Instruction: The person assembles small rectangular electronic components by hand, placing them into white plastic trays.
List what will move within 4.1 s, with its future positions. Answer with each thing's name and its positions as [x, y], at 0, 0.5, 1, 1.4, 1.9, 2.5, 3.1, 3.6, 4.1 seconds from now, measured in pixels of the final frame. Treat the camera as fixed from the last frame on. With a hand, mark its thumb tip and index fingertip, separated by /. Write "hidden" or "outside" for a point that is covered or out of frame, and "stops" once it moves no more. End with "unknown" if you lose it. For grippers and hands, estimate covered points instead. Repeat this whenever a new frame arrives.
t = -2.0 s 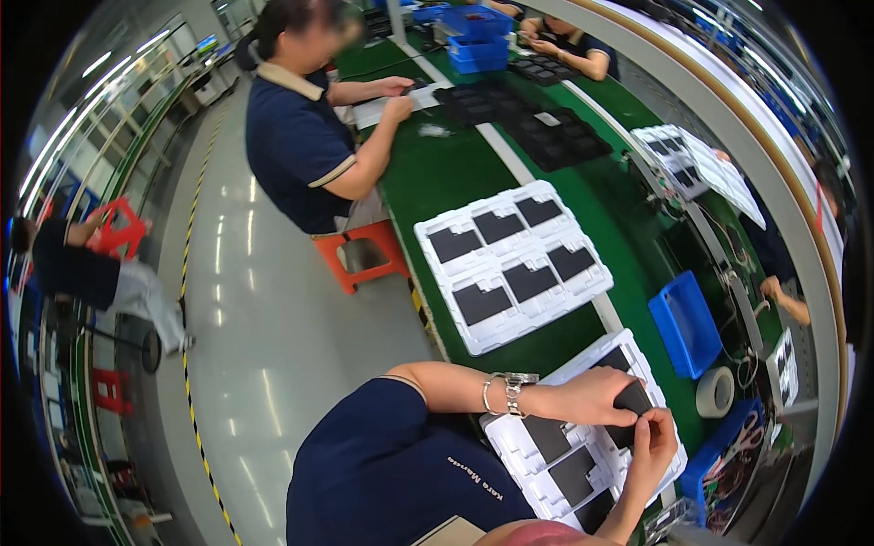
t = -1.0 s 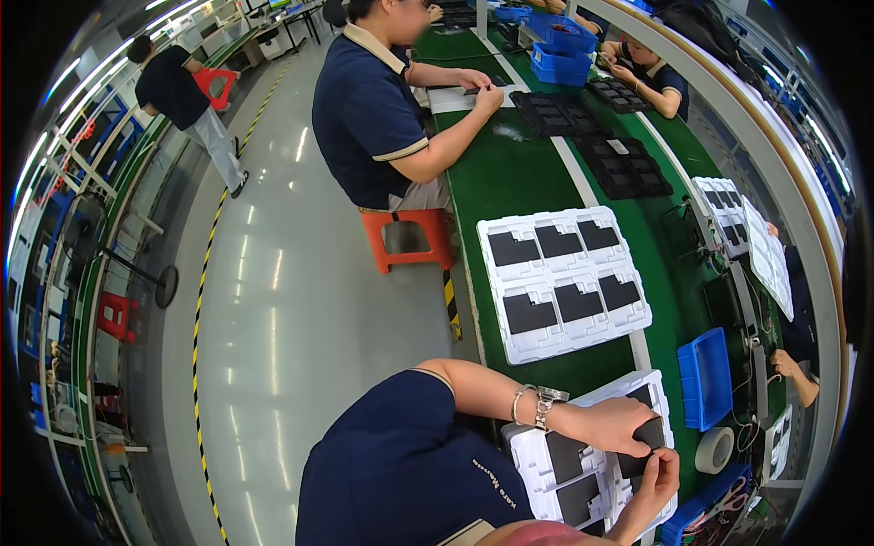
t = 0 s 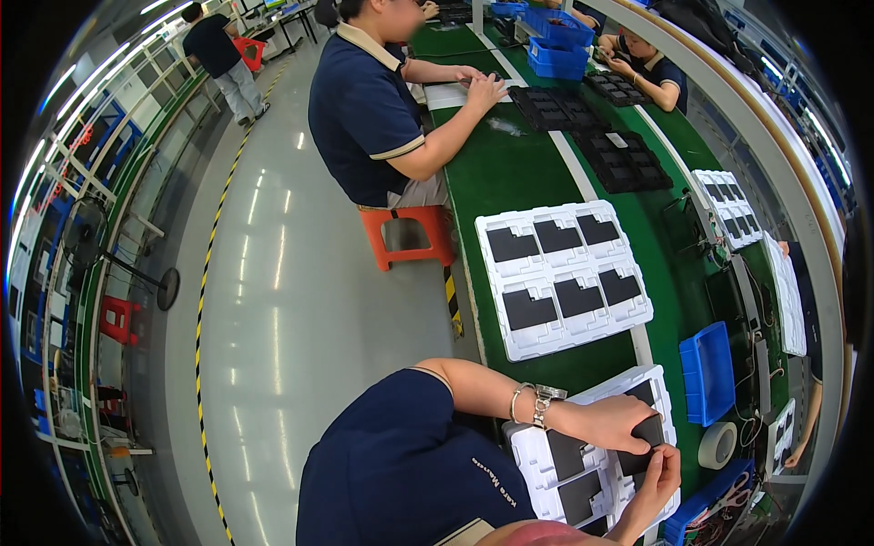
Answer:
black L-shaped battery: [649, 431] [647, 433] [648, 434] [646, 432] [647, 436] [635, 433] [630, 434] [632, 436] [654, 513]
left hand: [641, 452]/[636, 436] [638, 454]/[638, 438] [639, 455]/[643, 438] [639, 453]/[638, 437] [638, 456]/[637, 445] [634, 437]/[629, 429] [629, 440]/[625, 430] [635, 436]/[628, 430] [549, 433]/[581, 414]
right hand: [661, 452]/[652, 457] [663, 453]/[652, 461] [661, 452]/[652, 459] [659, 451]/[651, 457] [653, 459]/[647, 460] [642, 443]/[638, 444] [634, 445]/[634, 446] [641, 443]/[638, 443] [663, 522]/[660, 520]

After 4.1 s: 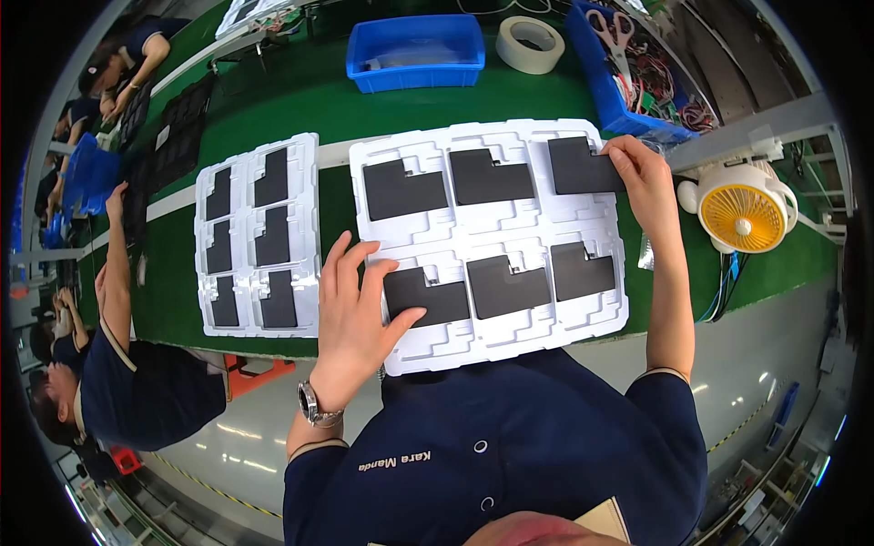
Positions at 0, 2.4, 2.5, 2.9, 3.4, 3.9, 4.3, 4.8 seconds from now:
black L-shaped battery: [584, 168] [560, 170] stops
black L-shaped battery: [425, 299] [418, 272] [418, 273] [413, 288] [436, 320] stops
black L-shaped battery: [508, 288] [508, 288] [508, 288] [508, 288] [469, 292] [426, 277] stops
left hand: [412, 310]/[392, 271] [430, 265]/[419, 263] [430, 266]/[419, 264] [401, 275]/[396, 262] [443, 313]/[430, 272] [434, 274]/[425, 261] [440, 276]/[429, 264] [435, 276]/[423, 259]
right hand: [607, 151]/[603, 152] [440, 257]/[442, 260] [439, 257]/[440, 261] [491, 261]/[506, 249] [472, 290]/[477, 266] [453, 261]/[457, 255] [451, 260]/[458, 263] [444, 252]/[445, 258]

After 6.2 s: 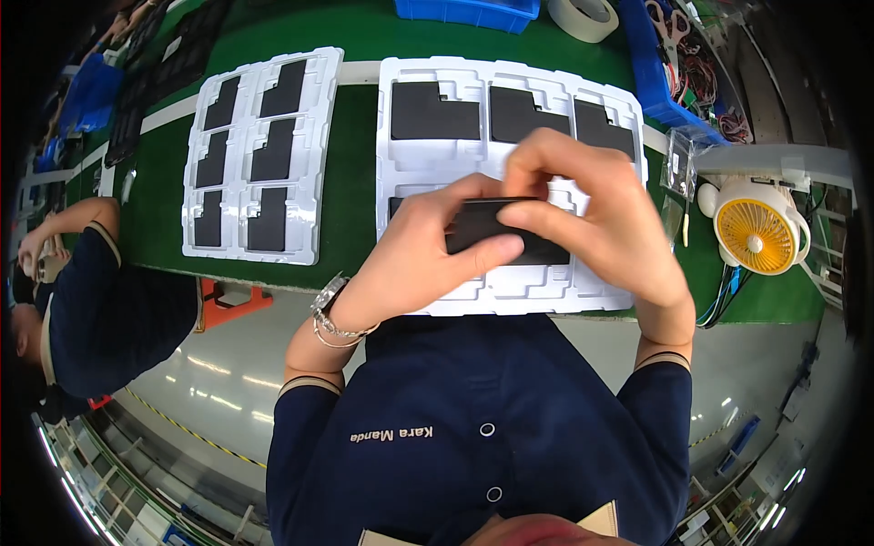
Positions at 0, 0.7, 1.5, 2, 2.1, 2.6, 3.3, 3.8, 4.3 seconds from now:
black L-shaped battery: [602, 128] [602, 128] [602, 128] [602, 128] [608, 136] [613, 123] [207, 95] [220, 98] [220, 98]
black L-shaped battery: [400, 212] [400, 212] [400, 212] [400, 212] [444, 234] [425, 233] [255, 211] [265, 215] [265, 215]
black L-shaped battery: [544, 254] [544, 254] [544, 254] [544, 254] [550, 238] [548, 235] [261, 136] [270, 148] [270, 148]
black L-shaped battery: [503, 227] [454, 203] [458, 202] [612, 248] [602, 246] [612, 239] [276, 77] [281, 84] [281, 84]
white plastic tray: [512, 184] [512, 184] [512, 184] [512, 184] [519, 189] [510, 176] [242, 155] [254, 154] [254, 154]
black L-shaped battery: hidden hidden hidden hidden hidden hidden [438, 117] [438, 117] [413, 137]
left hand: [511, 241]/[501, 195] [475, 207]/[461, 193] [463, 199]/[458, 187] [387, 202]/[370, 162] [383, 200]/[371, 159] [361, 214]/[340, 149] [247, 243]/[235, 224] [256, 240]/[247, 241] [361, 175]/[352, 136]
right hand: [522, 210]/[534, 185] [488, 191]/[489, 187] [499, 209]/[495, 197] [642, 248]/[640, 239] [627, 248]/[641, 231] [670, 220]/[695, 194] [566, 131]/[566, 110] [479, 134]/[490, 108] [461, 152]/[479, 134]

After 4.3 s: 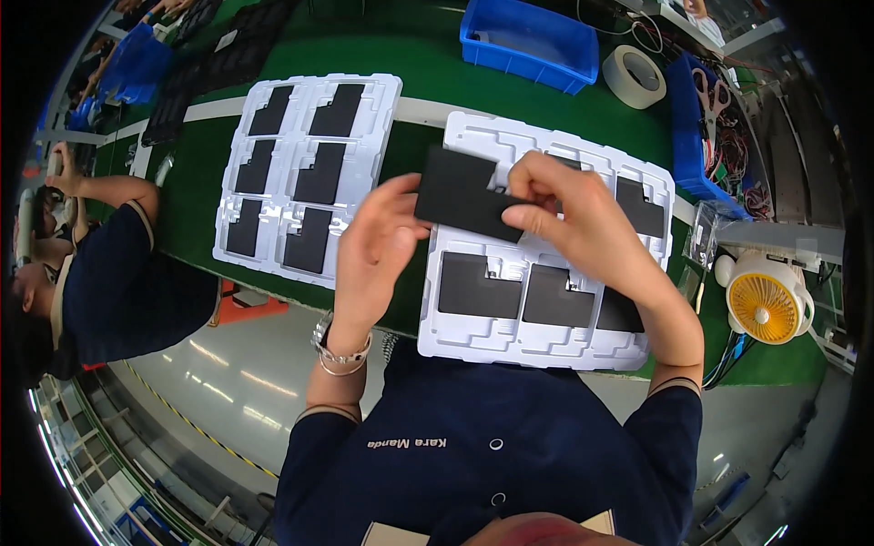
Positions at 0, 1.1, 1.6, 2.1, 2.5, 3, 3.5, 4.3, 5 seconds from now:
black L-shaped battery: [468, 198] [488, 232] [486, 229] [489, 183] [491, 172] stops
black L-shaped battery: [568, 182] [568, 182] [568, 182] [568, 182] [561, 197] [516, 210] [509, 209] [568, 188] [568, 188]
black L-shaped battery: [639, 210] [639, 210] [639, 210] [639, 210] [639, 210] [639, 210] [639, 210] [636, 207] [540, 226]
left hand: [417, 228]/[410, 185] [500, 230]/[482, 228] [500, 228]/[481, 226] [477, 171]/[458, 153] [522, 208]/[509, 175] [524, 213]/[512, 205] [516, 210]/[503, 202] [310, 461]/[616, 494] [549, 237]/[538, 217]
right hand: [510, 218]/[529, 203] [510, 219]/[511, 221] [510, 220]/[510, 217] [579, 162]/[583, 155] [562, 184]/[571, 172] [540, 198]/[541, 196] [528, 198]/[529, 195] [639, 193]/[643, 176] [566, 202]/[574, 187]

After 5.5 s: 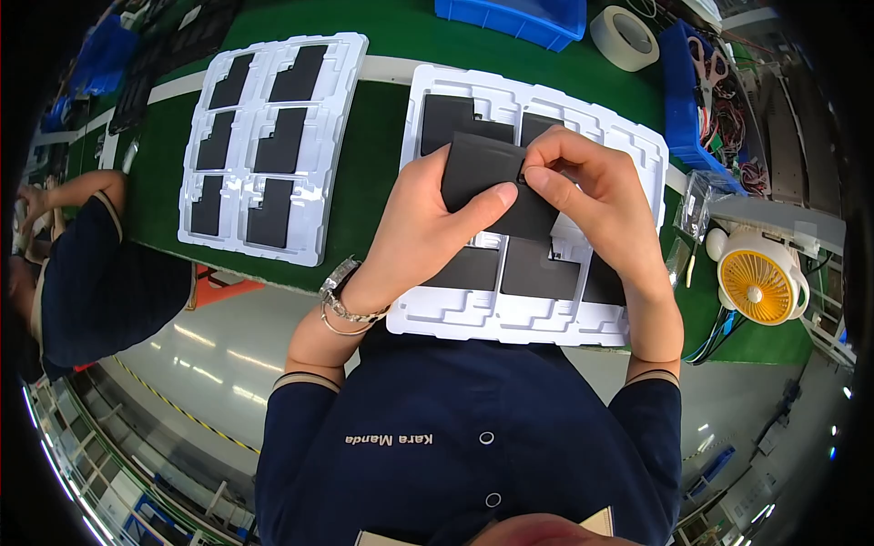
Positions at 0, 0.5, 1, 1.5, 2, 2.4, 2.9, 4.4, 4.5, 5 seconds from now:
black L-shaped battery: [497, 187] [493, 181] [638, 179] [630, 173] stops
black L-shaped battery: [464, 269] [464, 269] [464, 269] [469, 233] [467, 210] [481, 215] [469, 223] [467, 280] stops
black L-shaped battery: [538, 270] [538, 270] [538, 270] [538, 270] [538, 270] [538, 270] [538, 270] [479, 221] stops
left hand: [513, 192]/[501, 175] [506, 183]/[495, 163] [427, 289]/[419, 225] [453, 241]/[432, 214] [483, 215]/[472, 202] [495, 215]/[479, 198] [472, 210]/[460, 194] [494, 227]/[479, 211] [498, 229]/[483, 212] [489, 217]/[476, 208]
right hand: [530, 177]/[531, 173] [522, 172]/[517, 165] [665, 181]/[659, 172] [570, 202]/[574, 171] [511, 204]/[516, 195] [510, 206]/[516, 203] [530, 207]/[530, 201] [517, 217]/[519, 214] [513, 218]/[516, 219] [510, 219]/[509, 210]

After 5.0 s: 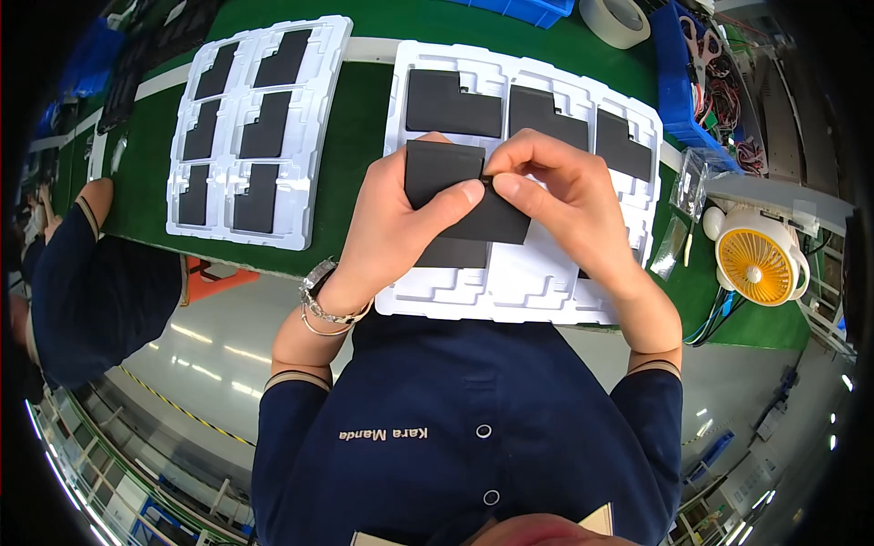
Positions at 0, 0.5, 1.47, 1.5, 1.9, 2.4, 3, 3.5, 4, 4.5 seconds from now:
black L-shaped battery: [466, 192] [542, 248] [533, 254] [533, 254] [533, 254] [533, 254] [533, 254] [533, 254] [505, 257] [500, 270]
black L-shaped battery: hidden hidden [482, 204] [481, 202] [477, 201] [468, 199] [624, 249] [610, 256] [615, 247] [615, 247]
left hand: [477, 189]/[463, 181] [481, 280]/[504, 233] [493, 209]/[483, 183] [489, 206]/[479, 180] [490, 204]/[479, 182] [480, 202]/[465, 181] [487, 260]/[494, 211] [499, 259]/[506, 211] [511, 268]/[507, 243] [504, 258]/[512, 255]
right hand: [498, 189]/[497, 181] [585, 256]/[576, 244] [533, 177]/[531, 168] [530, 182]/[527, 173] [510, 194]/[512, 195] [503, 184]/[500, 181] [658, 248]/[646, 244] [612, 246]/[628, 228] [535, 292]/[536, 274] [539, 266]/[531, 257]

